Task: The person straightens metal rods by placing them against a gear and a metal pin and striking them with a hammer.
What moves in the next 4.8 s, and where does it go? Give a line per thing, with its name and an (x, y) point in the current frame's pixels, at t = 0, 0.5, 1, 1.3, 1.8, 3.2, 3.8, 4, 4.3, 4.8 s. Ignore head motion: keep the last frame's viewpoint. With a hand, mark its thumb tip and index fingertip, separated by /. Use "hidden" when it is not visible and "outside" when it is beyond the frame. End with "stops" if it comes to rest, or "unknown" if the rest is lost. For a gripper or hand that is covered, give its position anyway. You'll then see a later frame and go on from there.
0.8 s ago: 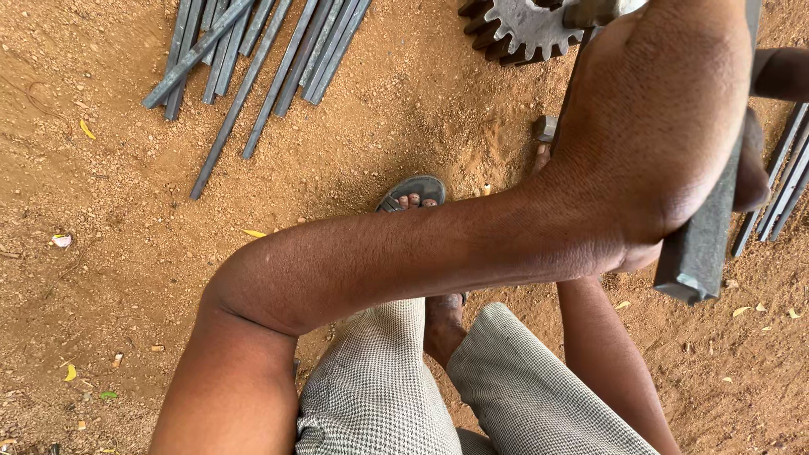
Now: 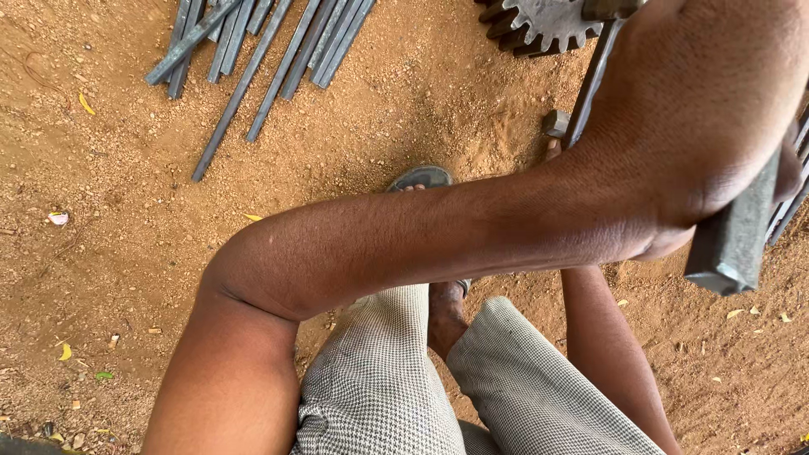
square steel rod: (752, 202) (589, 58) (463, 65) (448, 96) (444, 101) outside outside (608, 18) outside outside
small hammer with metal handle: (594, 70) (607, 41) (571, 82) (578, 62) (569, 55) (549, 124) (549, 143) (561, 104) (560, 81) (552, 81)
left hand: outside/(752, 83) (604, 75)/(584, 117) (331, 229)/(327, 232) (300, 275)/(299, 287) (310, 271)/(309, 292) outside outside outside/(625, 17) (421, 84)/(420, 90) (461, 91)/(464, 108)
right hand: (543, 158)/(553, 161) (536, 154)/(550, 159) (539, 145)/(541, 156) (546, 137)/(546, 153) (553, 116)/(553, 129) (534, 142)/(540, 152) (538, 144)/(542, 157) (539, 144)/(542, 155) (533, 145)/(534, 156) (529, 143)/(529, 154)

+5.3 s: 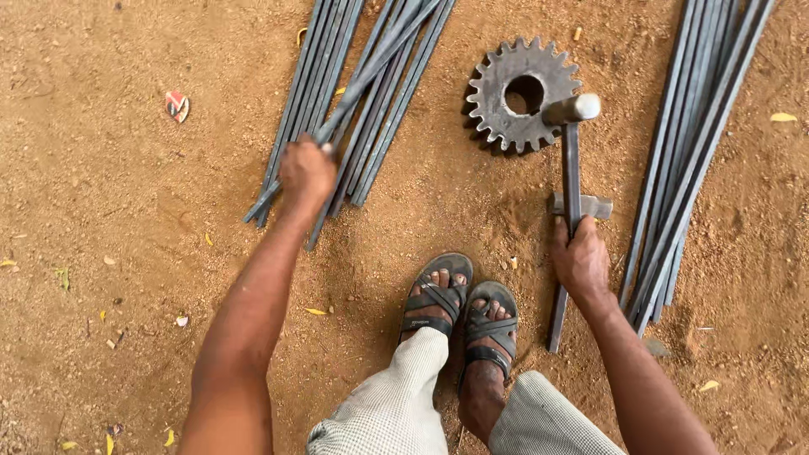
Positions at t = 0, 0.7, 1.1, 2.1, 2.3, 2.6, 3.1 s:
small hammer with metal handle: (570, 167) (538, 188) (513, 256) (493, 242) (495, 244) (518, 250) (575, 85)
square steel rod: hidden hidden hidden (499, 117) (435, 186) (421, 196) (432, 206)
left hand: (336, 156)/(319, 151) (369, 206)/(345, 175) (406, 194)/(389, 162) (401, 217)/(399, 222) (350, 280)/(348, 311) (339, 315)/(333, 344) (351, 329)/(340, 363)
right hand: (563, 222)/(570, 232) (526, 245)/(534, 253) (581, 294)/(591, 304) (490, 274)/(509, 267) (498, 271)/(511, 269) (521, 264)/(517, 273) (567, 104)/(579, 104)

